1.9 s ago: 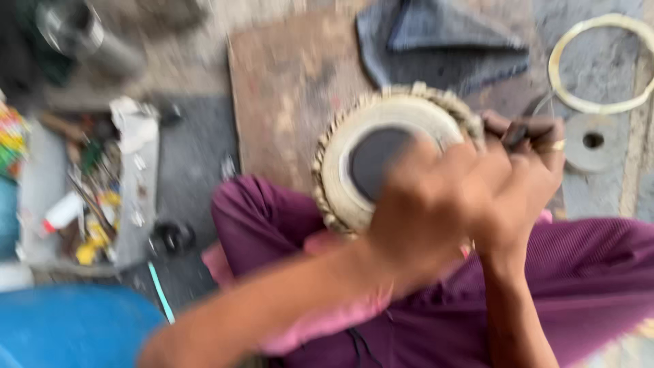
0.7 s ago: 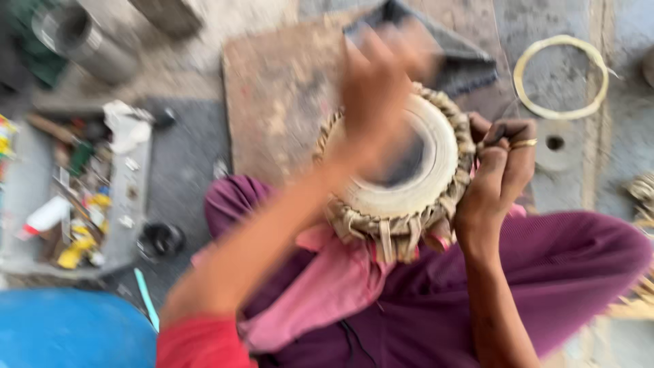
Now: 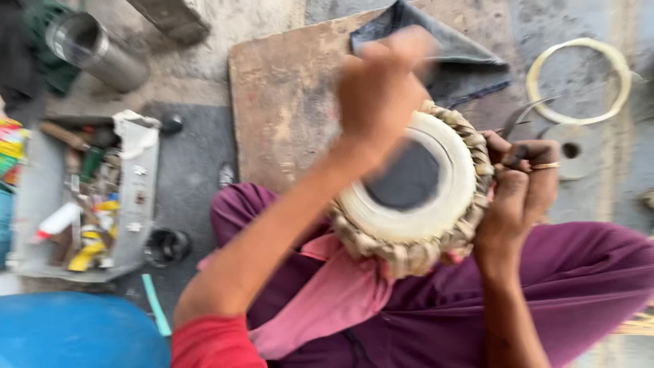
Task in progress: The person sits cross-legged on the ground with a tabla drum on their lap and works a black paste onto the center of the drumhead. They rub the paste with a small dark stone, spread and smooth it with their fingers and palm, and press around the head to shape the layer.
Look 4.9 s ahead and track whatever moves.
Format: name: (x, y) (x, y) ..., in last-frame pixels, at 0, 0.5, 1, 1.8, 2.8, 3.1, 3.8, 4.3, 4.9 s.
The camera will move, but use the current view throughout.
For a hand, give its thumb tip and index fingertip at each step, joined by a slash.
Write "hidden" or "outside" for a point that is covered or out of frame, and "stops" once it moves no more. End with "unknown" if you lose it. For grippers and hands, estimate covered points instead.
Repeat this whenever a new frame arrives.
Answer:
tabla drum: (409, 184) (416, 188) (417, 190) (408, 188) (453, 209) (462, 189) (457, 203) stops
small dark polishing stone: hidden hidden hidden hidden (375, 229) (452, 199) (527, 256) (523, 260) hidden
left hand: (424, 76)/(428, 75) (421, 90)/(427, 90) (389, 114)/(393, 117) (423, 126)/(427, 133) (391, 171)/(387, 210) (470, 214)/(425, 208) (412, 180)/(409, 154) (421, 182)/(419, 139) (417, 178)/(424, 141)
right hand: (508, 163)/(505, 156) (520, 171)/(518, 167) (513, 166)/(515, 162) (521, 177)/(530, 172) (563, 214)/(565, 205) (446, 213)/(453, 179) (551, 216)/(617, 190) (527, 201)/(537, 201) (458, 171)/(478, 136)

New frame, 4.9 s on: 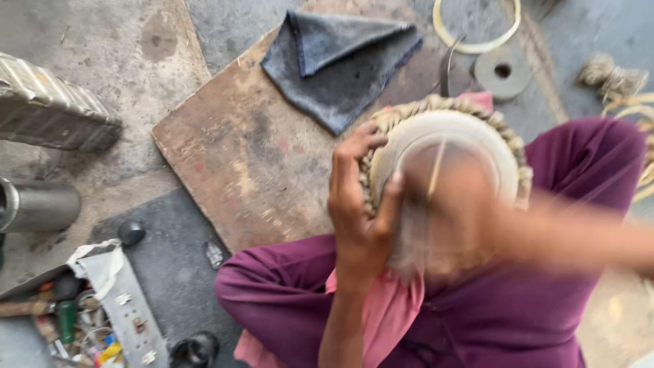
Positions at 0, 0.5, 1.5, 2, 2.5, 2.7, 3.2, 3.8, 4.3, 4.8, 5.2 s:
tabla drum: (445, 184) (458, 167) (489, 156) (480, 153) (473, 159) (473, 155) (470, 145) (481, 141) (481, 148) (486, 138) (481, 144)
left hand: (394, 175)/(383, 140) (406, 155)/(388, 128) (421, 136)/(410, 117) (408, 144)/(388, 122) (395, 161)/(363, 134) (394, 160)/(362, 135) (418, 147)/(370, 120) (425, 163)/(382, 120) (408, 161)/(382, 131) (420, 166)/(393, 132) (418, 156)/(398, 132)
right hand: (422, 145)/(422, 106) (458, 124)/(468, 94) (493, 28)/(486, 47) (438, 65)/(431, 63) (408, 83)/(416, 58) (427, 60)/(423, 24) (401, 81)/(396, 51) (427, 84)/(416, 57) (461, 56)/(461, 35) (468, 72)/(474, 48) (461, 44)/(476, 45)

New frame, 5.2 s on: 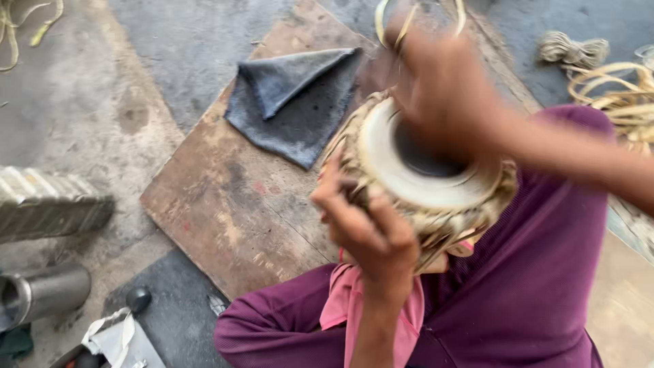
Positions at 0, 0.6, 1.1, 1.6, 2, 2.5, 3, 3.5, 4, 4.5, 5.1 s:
tabla drum: (424, 169) (385, 218) stops
small dark polishing stone: hidden (442, 109) (436, 127) (426, 126) (421, 125) (420, 127) (418, 123) hidden hidden hidden (489, 179)
left hand: (368, 191)/(345, 170) (332, 261)/(300, 256) (338, 293)/(327, 261) (395, 274)/(389, 237) (410, 281)/(372, 228) (431, 275)/(388, 224) (511, 284)/(401, 206) (455, 260)/(429, 223) (504, 280)/(384, 220) (497, 269)/(397, 211) (472, 290)/(399, 247)
right hand: (374, 83)/(392, 78) (457, 49)/(425, 74) (453, 69)/(432, 92) (447, 68)/(421, 91) (442, 66)/(419, 91) (435, 67)/(416, 91) (428, 66)/(413, 91) (412, 71)/(406, 95) (398, 75)/(398, 98) (375, 98)/(388, 117) (480, 90)/(438, 99)

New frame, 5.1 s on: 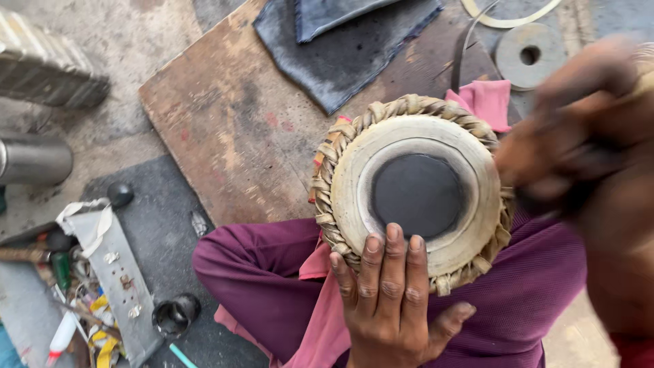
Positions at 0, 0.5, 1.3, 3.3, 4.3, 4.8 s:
tabla drum: (413, 194) (419, 183) (439, 160) (431, 188) (413, 188) (413, 188)
small dark polishing stone: (547, 194) hidden hidden hidden (487, 115) (490, 115)
left hand: (471, 296)/(412, 231) (469, 265)/(389, 255) (481, 253)/(421, 253) (441, 272)/(369, 276) (464, 314)/(419, 200) (484, 334)/(445, 227)
right hand: (593, 87)/(528, 82) (418, 205)/(429, 160) (459, 44)/(459, 53) (522, 8)/(515, 4) (543, 51)/(498, 72) (547, 46)/(496, 72)

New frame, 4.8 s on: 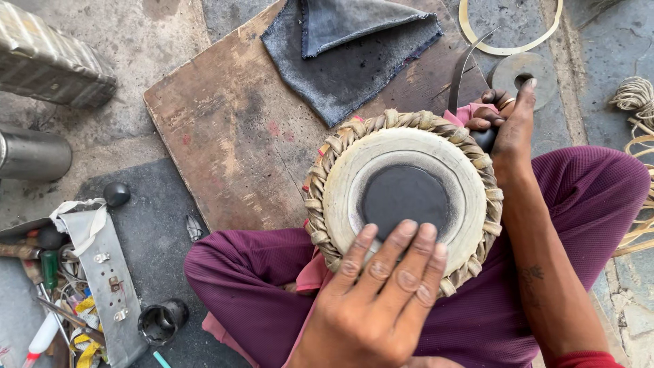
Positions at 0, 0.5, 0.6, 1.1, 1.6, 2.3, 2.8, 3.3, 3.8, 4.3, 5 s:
tabla drum: (404, 202) (404, 202) (404, 202) (404, 202) (404, 202) (404, 202) (402, 204) (405, 196) (436, 189) (442, 173) (447, 165)
small dark polishing stone: (483, 138) (479, 141) (479, 141) (479, 144) (479, 140) (505, 142) (507, 214) (468, 200) hidden hidden hidden
left hand: (468, 351)/(434, 243) (480, 339)/(442, 217) (480, 327)/(438, 206) (442, 313)/(375, 197) (469, 313)/(438, 202) (433, 344)/(423, 252) (334, 280)/(282, 231) (401, 262)/(353, 203) (420, 228)/(375, 182) (434, 206)/(380, 175) (434, 199)/(384, 193)
right hand: (538, 77)/(491, 98) (525, 85)/(486, 103) (526, 85)/(486, 103) (519, 91)/(486, 108) (522, 88)/(486, 105) (594, 90)/(534, 99) outside/(553, 149) (574, 142)/(433, 129) (428, 117)/(436, 95) (446, 99)/(435, 88) (382, 35)/(425, 73)

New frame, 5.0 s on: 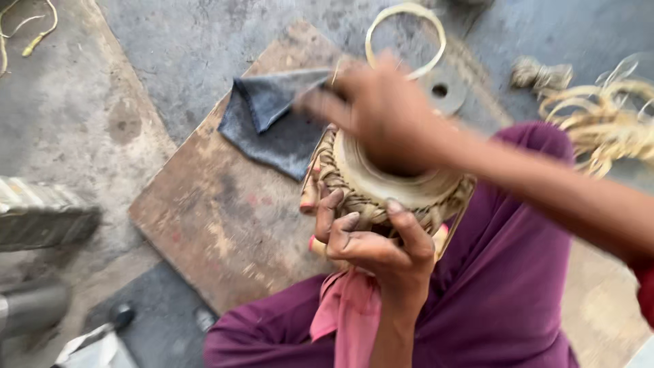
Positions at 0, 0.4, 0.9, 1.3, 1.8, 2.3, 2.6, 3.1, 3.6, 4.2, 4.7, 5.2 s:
tabla drum: (393, 179) (392, 188) (387, 183) (371, 225) (386, 213) (379, 211) (369, 234) (370, 220) (370, 220) (382, 214) (496, 102) hidden
small dark polishing stone: hidden hidden hidden (442, 151) hidden hidden hidden (346, 260) (316, 279) (310, 287) (403, 145) (373, 55)
left hand: (396, 209)/(354, 219) (395, 209)/(359, 229) (375, 239)/(348, 256) (351, 295)/(317, 299) (371, 268)/(347, 262) (362, 259)/(343, 248) (374, 263)/(320, 252) (362, 226)/(336, 234) (298, 267)/(304, 251) (274, 306)/(299, 278) (388, 128)/(394, 125) (395, 14)/(390, 7)
right hand: (307, 103)/(351, 117) (313, 123)/(335, 113) (326, 134)/(347, 131) (475, 86)/(444, 100) (373, 159)/(352, 138) (337, 139)/(334, 132) (298, 184)/(302, 167) (501, 34)/(436, 43) (451, 95)/(387, 107) (443, 116)/(383, 138) unknown

